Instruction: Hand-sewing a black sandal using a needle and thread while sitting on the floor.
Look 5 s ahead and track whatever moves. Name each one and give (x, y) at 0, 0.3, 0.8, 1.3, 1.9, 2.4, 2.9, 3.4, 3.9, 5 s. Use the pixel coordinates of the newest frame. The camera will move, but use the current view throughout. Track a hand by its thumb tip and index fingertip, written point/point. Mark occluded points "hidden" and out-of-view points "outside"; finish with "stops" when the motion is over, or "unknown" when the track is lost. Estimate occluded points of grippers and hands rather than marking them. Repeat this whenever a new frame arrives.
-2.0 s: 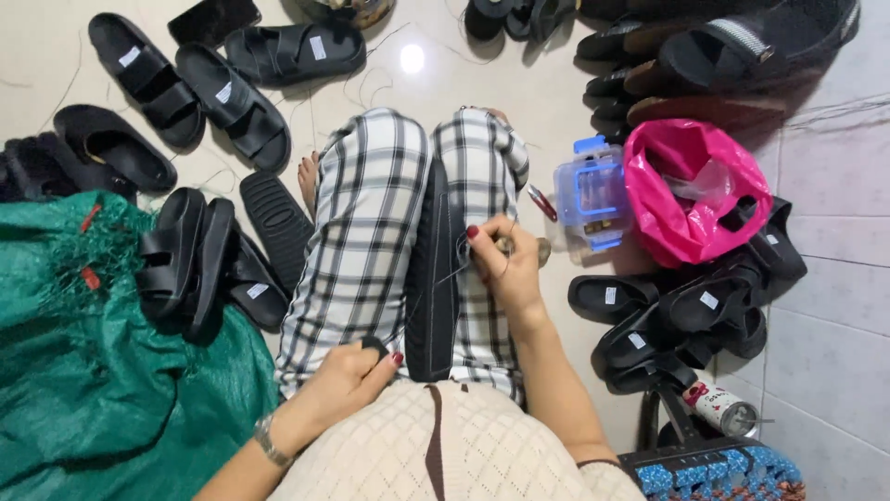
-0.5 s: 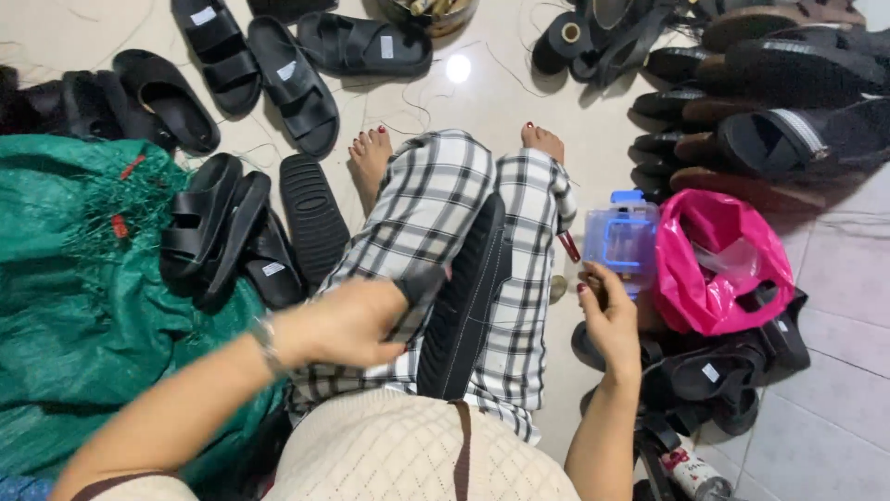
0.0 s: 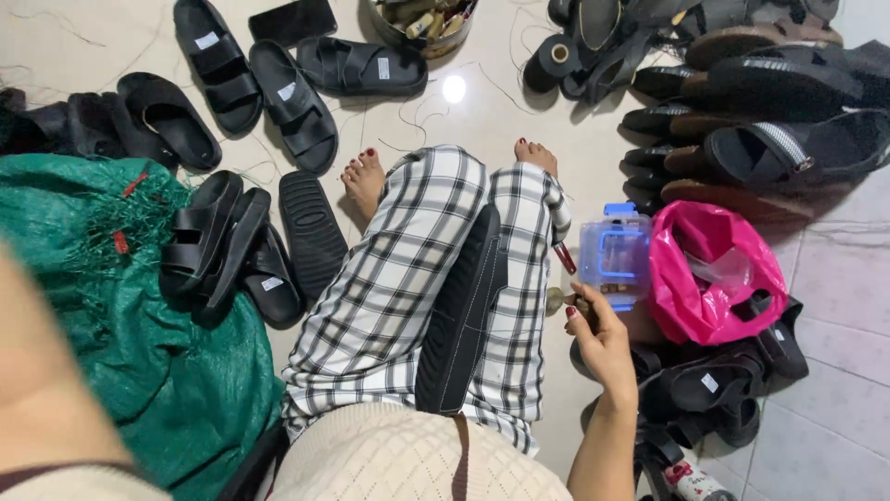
sewing awl with wooden handle: (581, 305) (558, 313) (513, 321) (516, 317) (491, 318) (485, 309) (468, 311) (526, 348) (499, 347) (547, 307)
black sandal with stitched edge: (463, 312) (463, 312) (463, 312) (460, 296) (464, 291) (466, 292) (459, 295) (456, 298) (456, 298) (469, 293)
thin sewing thread: (457, 319) (452, 317) (443, 313) (454, 312) (447, 318) (442, 324) (442, 316) (480, 320) (470, 319) (474, 309)
right hand: (572, 310)/(574, 284) (547, 329)/(528, 297) (507, 339)/(479, 306) (510, 337)/(479, 299) (495, 327)/(476, 307) (492, 319)/(496, 310) (479, 328)/(472, 312) (493, 341)/(509, 300) (511, 350)/(506, 342) (528, 309)/(515, 323)

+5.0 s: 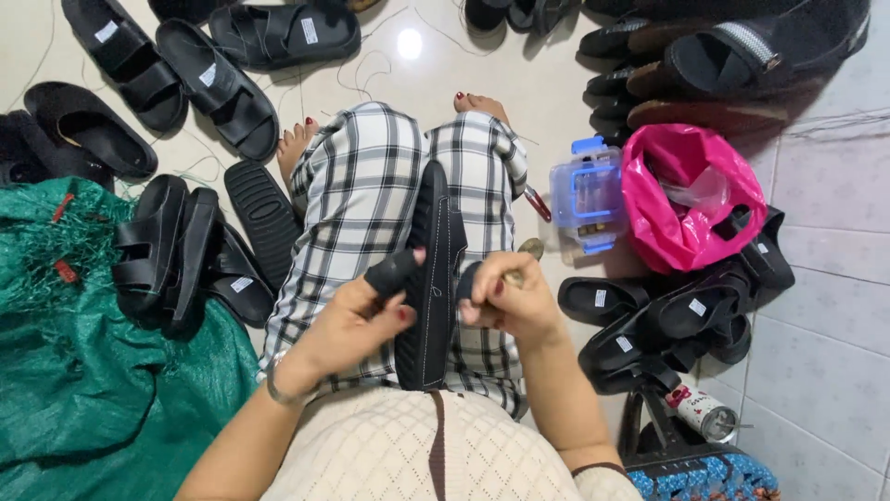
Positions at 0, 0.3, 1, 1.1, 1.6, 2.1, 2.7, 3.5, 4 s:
sewing awl with wooden handle: (512, 280) (512, 241) (486, 284) (486, 283) (480, 292) (451, 287) (450, 283) (448, 278) (441, 278)
thin sewing thread: (437, 292) (444, 285) (418, 292) (418, 292) (418, 292) (418, 292) (414, 288) stops
left hand: (407, 321)/(423, 260) (401, 353)/(365, 379) (413, 330)/(417, 220) (413, 330)/(419, 220) (424, 335)/(425, 231) (421, 332)/(426, 227) (415, 311)/(383, 281) (406, 309)/(414, 292) (432, 323)/(399, 295)
right hand: (491, 285)/(481, 300) (484, 224)/(478, 236) (482, 300)/(448, 276) (482, 298)/(448, 276) (488, 318)/(448, 278) (469, 295)/(441, 279) (461, 290)/(451, 267) (453, 281)/(455, 274) (460, 285)/(442, 272)

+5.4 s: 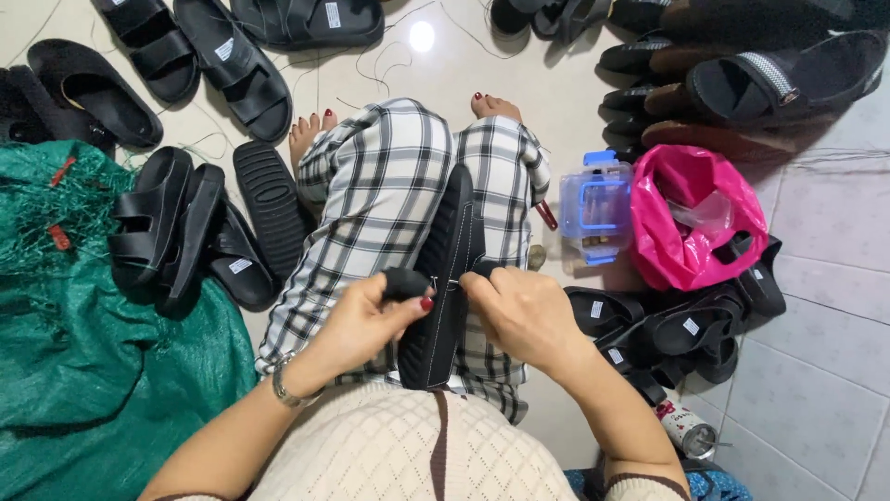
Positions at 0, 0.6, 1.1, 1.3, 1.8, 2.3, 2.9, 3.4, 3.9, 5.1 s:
sewing awl with wooden handle: (458, 283) (526, 319) (487, 316) (475, 311) (672, 296) (537, 299) (570, 239) (514, 282) (506, 281) (460, 270)
thin sewing thread: (432, 284) (458, 286) (465, 285) (463, 284) (461, 280) (465, 288) (463, 269) (440, 282) stops
left hand: (428, 306)/(425, 281) (430, 317)/(398, 246) (437, 319)/(426, 264) (439, 303)/(431, 266) (323, 246)/(298, 258) (426, 314)/(450, 283) (307, 331)/(304, 340) (435, 322)/(438, 208) (439, 321)/(454, 220) (436, 307)/(433, 288)
right hand: (476, 289)/(465, 278) (497, 318)/(488, 279) (508, 307)/(492, 286) (497, 281)/(483, 273) (657, 263)/(645, 245) (519, 314)/(515, 319) (543, 231)/(565, 201) (503, 296)/(472, 271) (511, 297)/(464, 270) (481, 281)/(469, 266)

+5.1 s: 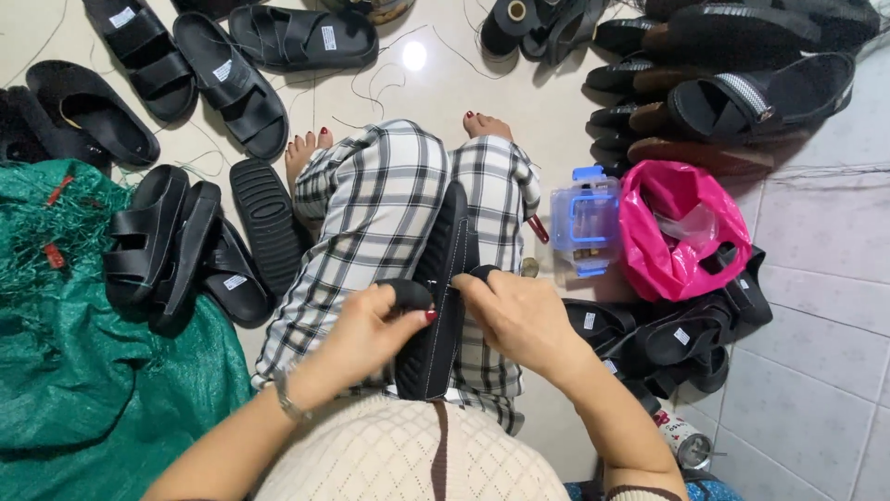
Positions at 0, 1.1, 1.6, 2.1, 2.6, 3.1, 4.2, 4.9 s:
sewing awl with wooden handle: (451, 284) (533, 332) (619, 300) (517, 319) (522, 262) (518, 288) (502, 287) (463, 285)
thin sewing thread: (432, 292) (456, 298) (451, 284) (461, 294) (462, 285) (425, 292) (431, 294) (422, 294)
left hand: (428, 321)/(424, 303) (436, 339)/(426, 266) (326, 282)/(318, 283) (410, 341)/(366, 352) (422, 343)/(379, 358) (233, 247)/(194, 247) (427, 339)/(442, 227) (431, 327)/(436, 235)
right hand: (471, 295)/(460, 280) (509, 341)/(497, 348) (595, 258)/(597, 250) (482, 314)/(486, 298) (490, 252)/(489, 260) (514, 304)/(489, 266) (505, 307)/(468, 276) (482, 314)/(451, 277)

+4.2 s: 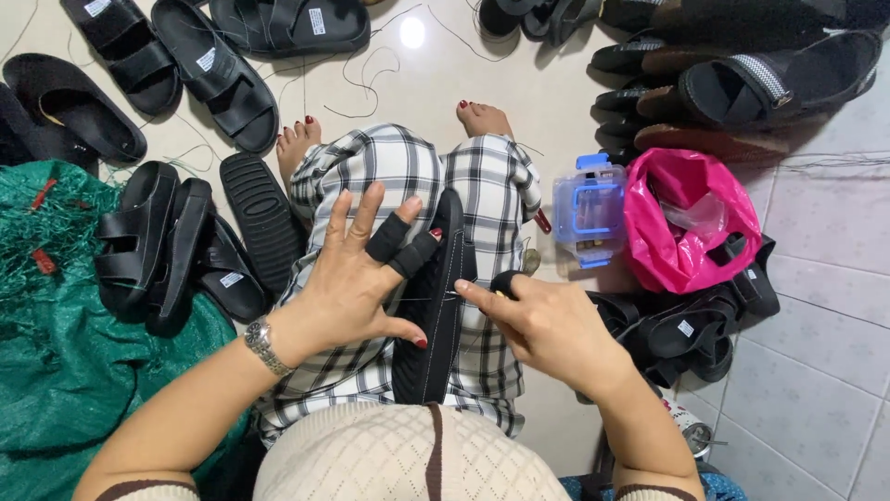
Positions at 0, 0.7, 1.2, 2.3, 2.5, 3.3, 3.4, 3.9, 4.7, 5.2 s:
sewing awl with wooden handle: (499, 294) (459, 291) (454, 290) (446, 290) (445, 299) (501, 318) (498, 307) (496, 328) (650, 272) (508, 325)
thin sewing thread: (426, 299) (416, 301) (408, 302) (422, 296) (424, 299) (443, 293) (446, 292) (456, 295) (428, 286) (451, 297)
left hand: (422, 344)/(437, 231) (426, 335)/(431, 238) (390, 321)/(376, 316) (423, 329)/(415, 306) (448, 332)/(411, 306) (437, 338)/(411, 264) (441, 337)/(416, 260) (442, 325)/(411, 286) (310, 270)/(292, 301) (395, 341)/(357, 353)
right hand: (502, 314)/(463, 283) (478, 321)/(446, 283) (462, 304)/(464, 290) (467, 301)/(446, 286) (481, 319)/(447, 293) (470, 316)/(469, 302) (467, 311)/(467, 302) (493, 341)/(482, 329) (626, 258)/(641, 245) (476, 319)/(481, 296)

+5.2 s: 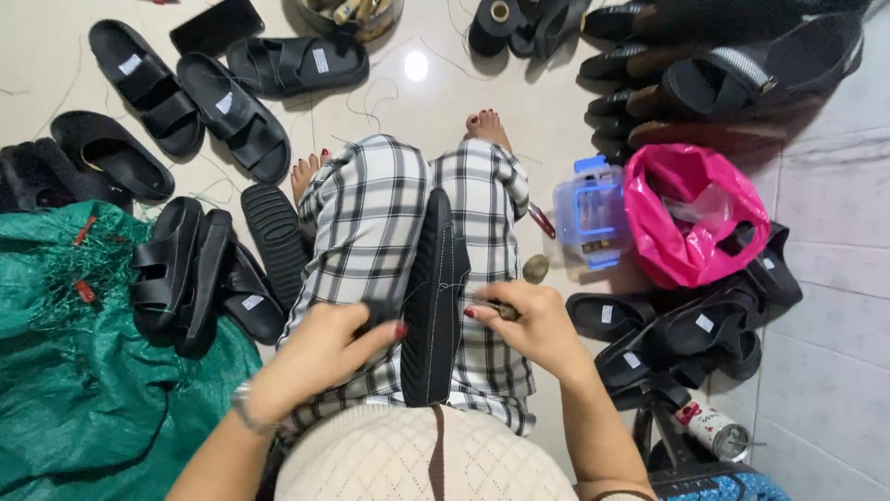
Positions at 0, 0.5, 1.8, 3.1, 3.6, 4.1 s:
sewing awl with wooden handle: (503, 310) (494, 246) (481, 301) (450, 279) (541, 341) (499, 308)
thin sewing thread: (448, 288) (441, 281) hidden (427, 288) (447, 294) (456, 286)
left hand: (397, 333)/(362, 348) (418, 332)/(384, 353) (427, 346)/(426, 244) (421, 313)/(415, 293) (413, 325)/(389, 263) (426, 323)/(413, 266)
right hand: (472, 307)/(476, 285) (460, 236)/(461, 244) (488, 325)/(447, 284) (463, 285)/(449, 268) (513, 346)/(506, 292) (493, 301)/(483, 294)

